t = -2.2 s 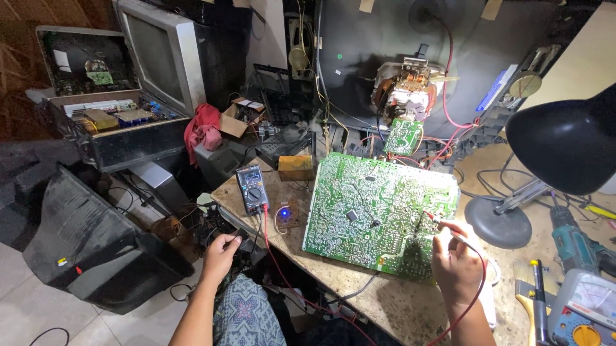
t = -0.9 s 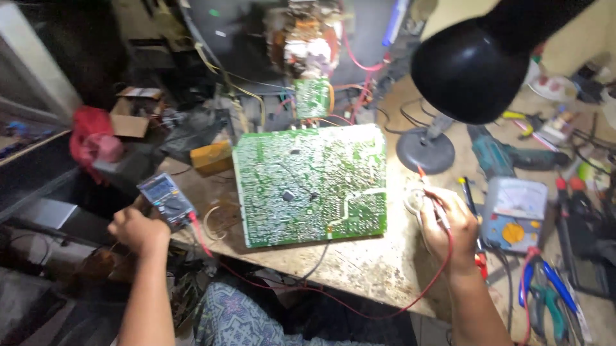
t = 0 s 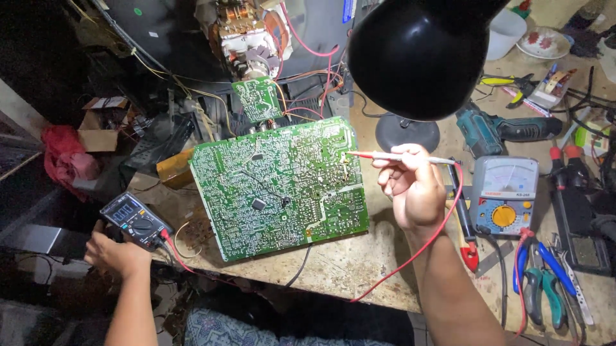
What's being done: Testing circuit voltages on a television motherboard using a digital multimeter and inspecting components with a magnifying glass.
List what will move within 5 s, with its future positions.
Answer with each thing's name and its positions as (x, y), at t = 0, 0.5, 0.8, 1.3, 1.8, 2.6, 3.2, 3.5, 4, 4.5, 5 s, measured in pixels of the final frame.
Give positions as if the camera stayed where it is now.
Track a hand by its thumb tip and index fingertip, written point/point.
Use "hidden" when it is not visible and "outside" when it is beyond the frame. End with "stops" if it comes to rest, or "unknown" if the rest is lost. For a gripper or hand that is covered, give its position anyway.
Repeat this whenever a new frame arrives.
red multimeter test probe: (399, 157) (402, 168) (399, 168) (402, 164) (381, 174) (363, 180) (360, 185) (359, 184) (359, 185) (360, 183) (364, 180)
black power plug: hidden hidden hidden hidden hidden hidden (101, 246) (131, 282) (136, 285) (137, 283) (136, 280)
left hand: (121, 235)/(102, 223) (119, 235)/(90, 225) (119, 233)/(88, 229) (121, 234)/(92, 229) (119, 234)/(92, 230) (117, 236)/(89, 232) (106, 248)/(94, 248) (132, 283)/(125, 277) (141, 280)/(139, 276) (144, 274)/(141, 271) (142, 273)/(141, 269)
right hand: (408, 158)/(397, 154) (410, 169)/(399, 164) (409, 170)/(398, 167) (404, 167)/(395, 159) (373, 174)/(371, 167) (358, 182)/(352, 177) (354, 185)/(350, 178) (354, 184)/(350, 178) (354, 188)/(349, 181) (353, 187)/(350, 179) (360, 187)/(350, 174)

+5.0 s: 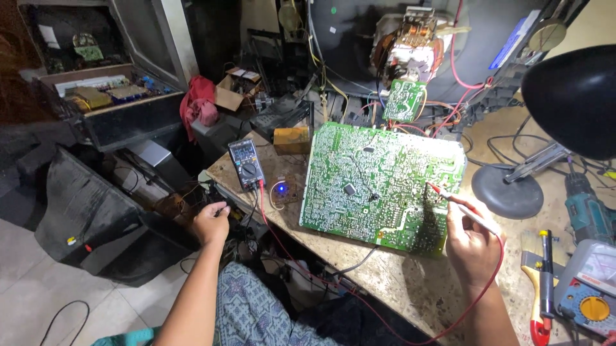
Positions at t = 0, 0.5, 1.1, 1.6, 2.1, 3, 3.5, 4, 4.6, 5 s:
left hand: (227, 208)/(227, 206) (223, 209)/(225, 206) (217, 158)/(215, 166) stops
right hand: (454, 214)/(450, 197) (460, 219)/(449, 200) (454, 217)/(450, 202) (498, 241)/(461, 212) (447, 228)/(445, 215) (452, 208)/(448, 195) (454, 211)/(446, 199) (457, 218)/(446, 203) stops

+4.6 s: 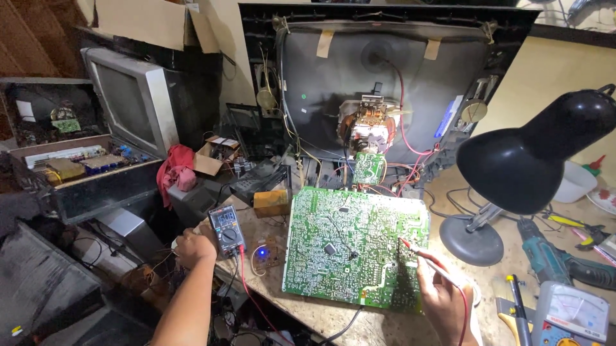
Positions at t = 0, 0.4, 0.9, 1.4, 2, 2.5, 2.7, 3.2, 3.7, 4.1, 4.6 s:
red multimeter test probe: (430, 262) (427, 260) (427, 260) (430, 262) (432, 261) (421, 259) (421, 259) (413, 264) (466, 312) (467, 332) (457, 302)
black power plug: hidden hidden hidden hidden hidden (200, 283) (197, 285) (196, 298) hidden hidden hidden
left hand: (196, 225)/(192, 234) (199, 224)/(195, 233) (198, 224)/(195, 233) (198, 224)/(193, 235) (183, 245)/(172, 251) (208, 275)/(204, 277) (206, 277)/(205, 280) (197, 298)/(198, 303) outside (211, 293)/(212, 292) (286, 212)/(286, 219)
right hand: (432, 273)/(418, 257) (435, 274)/(422, 255) (438, 275)/(424, 257) (430, 273)/(417, 256) (431, 275)/(419, 259) (423, 264)/(425, 250) (422, 265)/(423, 251) (421, 263)/(421, 253) (467, 313)/(459, 292) (473, 312)/(466, 300) (433, 245)/(427, 237)

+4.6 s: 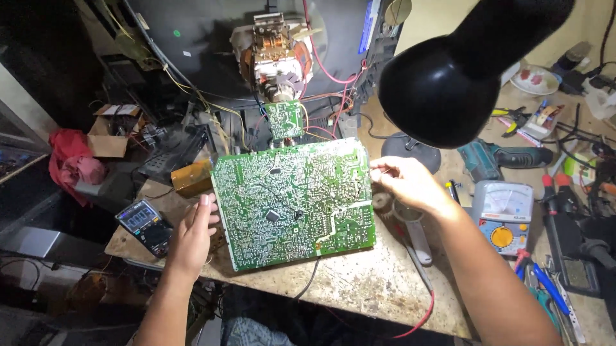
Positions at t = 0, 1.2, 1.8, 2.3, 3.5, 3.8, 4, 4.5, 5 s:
green TV motherboard: (294, 204) (298, 246) (308, 244) (305, 246) stops
left hand: (204, 196)/(212, 198) (223, 300)/(208, 266) (237, 302)/(220, 262) (238, 304)/(221, 264) (250, 310)/(224, 268) stops
right hand: (376, 178)/(370, 170) (396, 231)/(388, 228) (404, 245)/(402, 238) (344, 294)/(342, 275) (342, 283)/(335, 271) (342, 283)/(335, 271) (343, 284)/(333, 271) (345, 287)/(340, 265) (342, 287)/(334, 269)

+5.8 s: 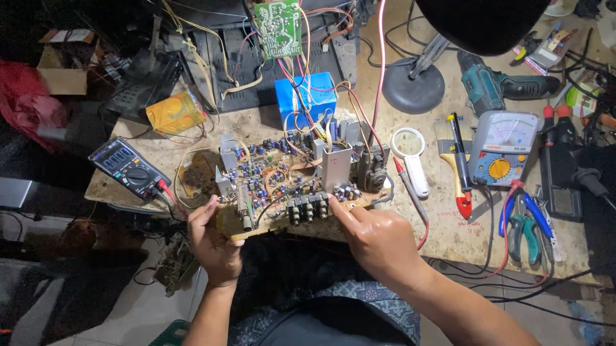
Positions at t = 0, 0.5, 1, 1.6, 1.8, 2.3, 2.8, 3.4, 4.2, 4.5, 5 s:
green TV motherboard: (302, 183) (302, 182) (301, 181) (301, 181) (301, 181) (303, 178) (299, 177) (304, 178) (300, 173) (294, 165) (293, 164)
white magnifying glass: (410, 155) (410, 155) (410, 155) (410, 155) (410, 155) (410, 155) (410, 155) (410, 157) (407, 152) (414, 155) (384, 199)
left hand: (246, 244)/(215, 206) (248, 242)/(217, 206) (245, 241)/(216, 205) (243, 242)/(214, 205) (243, 241)/(214, 205) (240, 238)/(213, 202) (233, 232)/(210, 199) (249, 240)/(214, 203) (239, 226)/(209, 190) (229, 209)/(208, 179) (224, 207)/(203, 179)
right hand: (348, 221)/(330, 198) (348, 223)/(330, 198) (346, 217)/(341, 192) (347, 211)/(343, 197) (348, 210)/(347, 198) (345, 211)/(340, 190) (401, 185)/(416, 170) (418, 164)/(418, 165) (399, 170)/(418, 161) (412, 168)/(425, 164) (396, 219)/(416, 190)

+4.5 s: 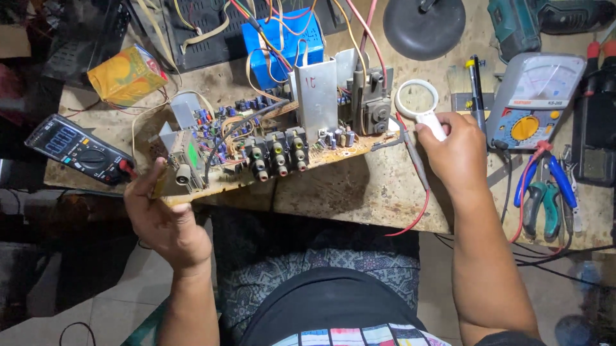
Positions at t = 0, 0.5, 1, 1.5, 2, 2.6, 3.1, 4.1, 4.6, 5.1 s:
green TV motherboard: (269, 139) (267, 140) (274, 143) (272, 144) (273, 143) (278, 149) (276, 144) (270, 151) (269, 171) (272, 170)
white magnifying glass: (422, 111) (382, 181) (373, 211) (391, 215) (395, 214) (379, 219) (377, 216) (362, 225) (359, 239) (365, 244)
left hand: (186, 205)/(162, 165) (177, 205)/(154, 165) (181, 203)/(162, 162) (194, 202)/(158, 172) (184, 202)/(157, 172) (188, 209)/(156, 170) (190, 206)/(159, 165) (183, 219)/(158, 167) (173, 196)/(162, 195) (181, 203)/(169, 199)
right hand: (418, 129)/(435, 123) (395, 206)/(422, 171) (387, 236)/(413, 190) (404, 246)/(425, 194) (406, 246)/(430, 193) (405, 243)/(415, 195) (405, 238)/(416, 193) (392, 243)/(402, 202) (389, 257)/(399, 215) (390, 268)/(404, 223)

